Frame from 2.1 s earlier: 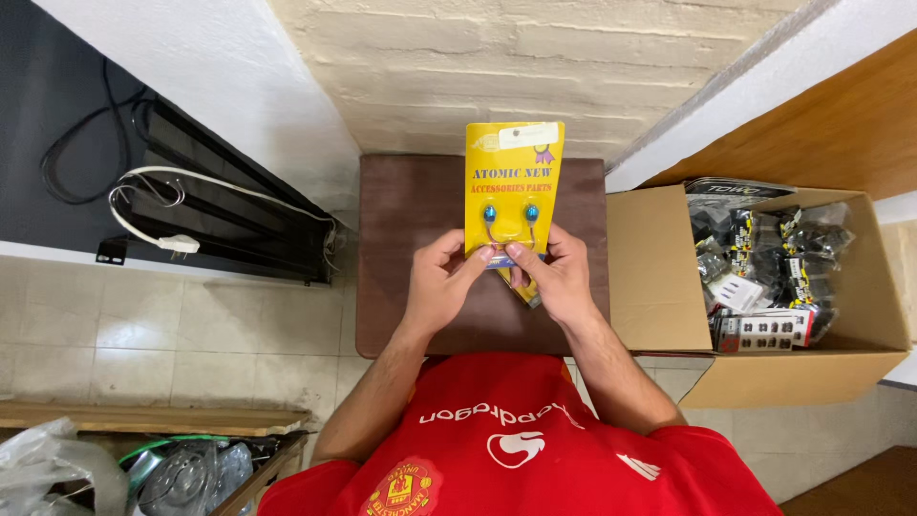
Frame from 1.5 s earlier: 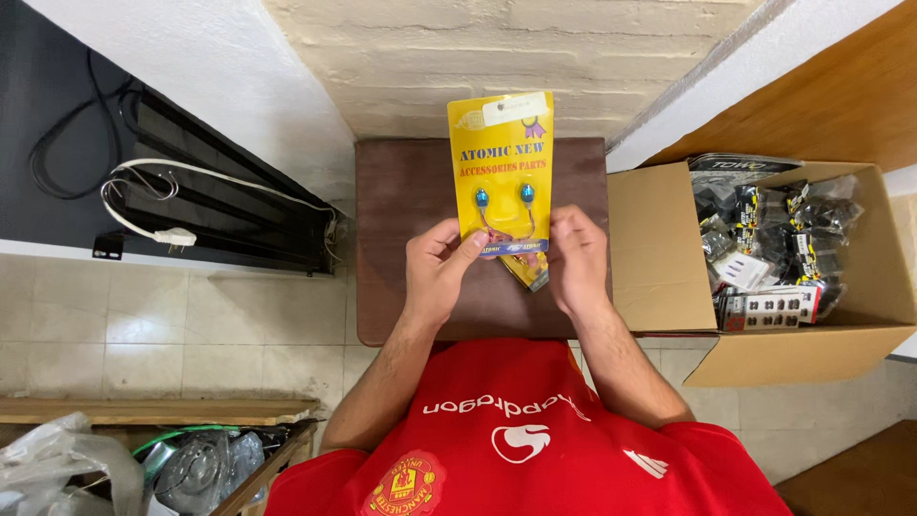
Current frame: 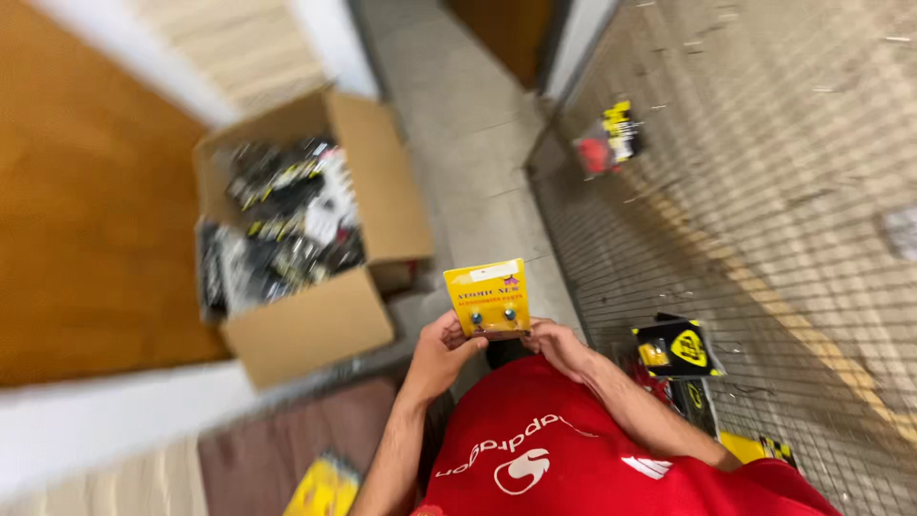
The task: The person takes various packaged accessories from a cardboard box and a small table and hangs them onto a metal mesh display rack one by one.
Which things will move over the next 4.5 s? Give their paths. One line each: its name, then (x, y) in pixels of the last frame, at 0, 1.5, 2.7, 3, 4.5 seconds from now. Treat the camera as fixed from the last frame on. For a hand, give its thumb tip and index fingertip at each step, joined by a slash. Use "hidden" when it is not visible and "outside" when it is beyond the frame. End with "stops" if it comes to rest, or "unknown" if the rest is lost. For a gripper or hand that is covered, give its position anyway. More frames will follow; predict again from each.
yellow accessory pack with blue lights: (489, 300) (631, 103) (640, 134) (637, 120) (661, 115)
left hand: (495, 341)/(489, 323) (677, 52)/(688, 41) (682, 84)/(686, 84) (680, 83)/(686, 82) (629, 97)/(650, 95)
right hand: (528, 338)/(521, 334) (627, 121)/(630, 120) (638, 153)/(642, 153) (636, 140)/(639, 138) (663, 128)/(667, 131)

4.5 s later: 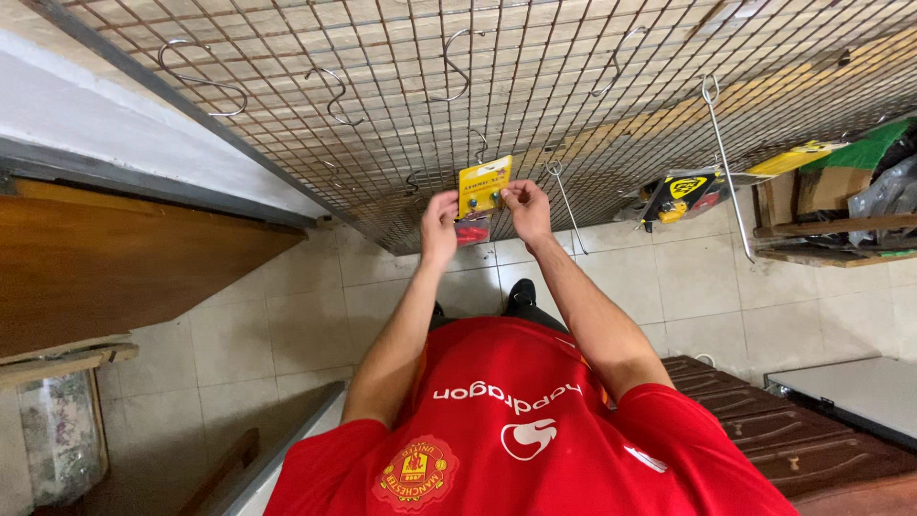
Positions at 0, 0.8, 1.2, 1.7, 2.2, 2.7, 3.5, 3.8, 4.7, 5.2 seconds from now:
yellow accessory pack with blue lights: (484, 188) (493, 164) stops
yellow accessory pack with red lights: hidden outside outside outside outside outside outside outside (800, 354) (618, 281)
left hand: (452, 216)/(457, 194) (432, 308)/(408, 305) (518, 350)/(517, 350) (579, 405)/(579, 410) (672, 437)/(663, 436) (791, 376)/(781, 373) outside outside (837, 380)/(823, 363) (625, 303)/(608, 294)
right hand: (502, 190)/(504, 185) (525, 381)/(519, 379) (542, 408)/(535, 406) (561, 441)/(555, 443) (746, 509)/(747, 511) outside outside outside (840, 385)/(854, 376) (631, 305)/(645, 291)

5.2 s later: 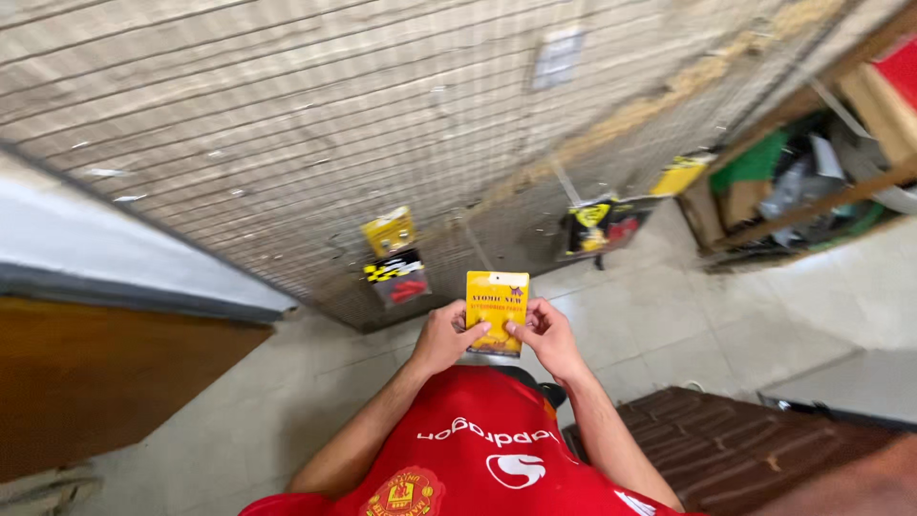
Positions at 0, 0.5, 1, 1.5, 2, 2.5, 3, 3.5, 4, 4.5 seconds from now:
yellow accessory pack with red lights: (496, 312) (402, 272) (397, 247) (393, 250) (392, 239) (392, 239) (392, 239) (392, 239) (392, 239) hidden
left hand: (490, 328)/(478, 324) (389, 297)/(375, 273) (383, 269)/(357, 232) (386, 279)/(357, 243) (411, 368)/(406, 351) (352, 422)/(350, 435) (408, 390)/(398, 392) (413, 380)/(408, 385) (561, 375)/(564, 375) (636, 388)/(638, 394)
right hand: (501, 330)/(511, 315) (410, 279)/(421, 254) (410, 248)/(406, 228) (406, 257)/(401, 234) (434, 319)/(435, 312) (506, 394)/(509, 401) (514, 389)/(518, 395) (550, 416)/(536, 416) (599, 422)/(592, 425) (618, 466)/(612, 457)

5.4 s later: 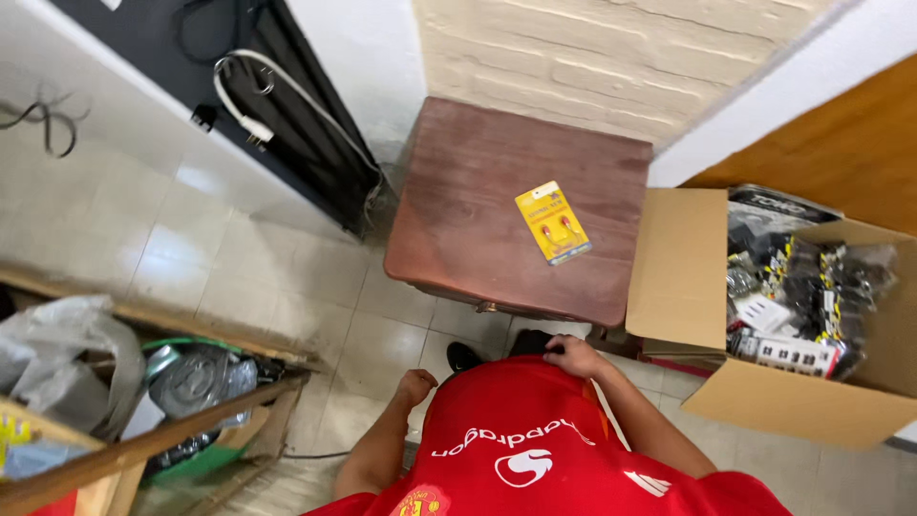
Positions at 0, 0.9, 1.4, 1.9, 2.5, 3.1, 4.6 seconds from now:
yellow accessory pack with red lights: (553, 222) (548, 218) (519, 233) (446, 282) (450, 283) (550, 277) outside
left hand: (435, 377)/(442, 381) (448, 361)/(452, 362) (473, 317)/(476, 309) (451, 297)/(451, 306) (444, 308)/(440, 307) (547, 305)/(539, 296) outside
right hand: (543, 353)/(544, 346) (544, 241)/(566, 218) (516, 258)/(540, 242) (457, 313)/(476, 292) (459, 302)/(462, 291) (565, 303)/(573, 290) outside

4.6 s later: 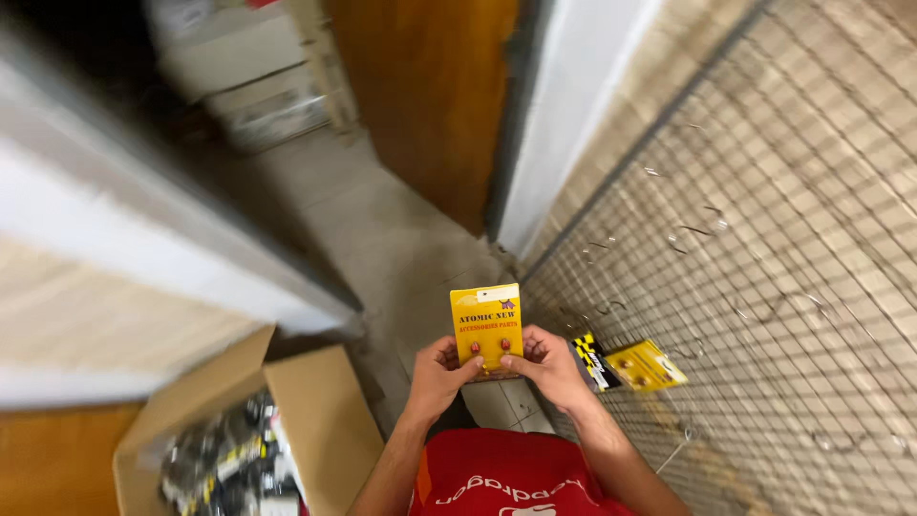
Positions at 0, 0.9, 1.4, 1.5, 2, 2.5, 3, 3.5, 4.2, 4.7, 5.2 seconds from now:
yellow accessory pack with red lights: (489, 331) (532, 311) (534, 360) (547, 372) (628, 404) (637, 398) (630, 397) (635, 397) (633, 390) (645, 372) (645, 372)
left hand: (488, 359)/(477, 348) (510, 311)/(515, 304) (515, 359)/(521, 353) (527, 374)/(533, 366) (615, 413)/(636, 360) (625, 405)/(650, 363) (614, 405)/(640, 363) (616, 406)/(641, 362) (615, 406)/(639, 359) (485, 378)/(485, 364) (465, 312)/(468, 311)
right hand: (494, 362)/(504, 349) (513, 317)/(528, 321) (514, 369)/(531, 373) (528, 380)/(553, 386) (622, 431)/(651, 421) (632, 422)/(659, 409) (626, 423)/(653, 410) (630, 425)/(658, 412) (623, 414)/(651, 404) (541, 458)/(557, 458) (480, 472)/(476, 483)

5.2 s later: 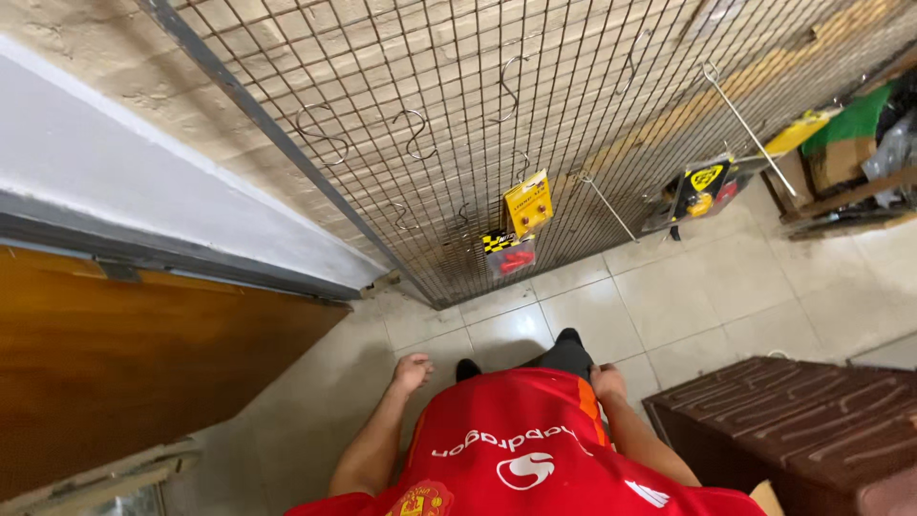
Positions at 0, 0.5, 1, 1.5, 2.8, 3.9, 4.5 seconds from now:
left hand: (432, 361)/(430, 355) (426, 394)/(427, 396) (458, 350)/(461, 350) (620, 352)/(608, 345) (854, 299)/(848, 290) (810, 356)/(801, 349) (701, 457)/(691, 453)
right hand: (588, 364)/(596, 368) (585, 391)/(585, 393) (606, 413)/(601, 413) (690, 426)/(681, 414) (813, 394)/(786, 396) (664, 371)/(650, 367) outside/(669, 504)

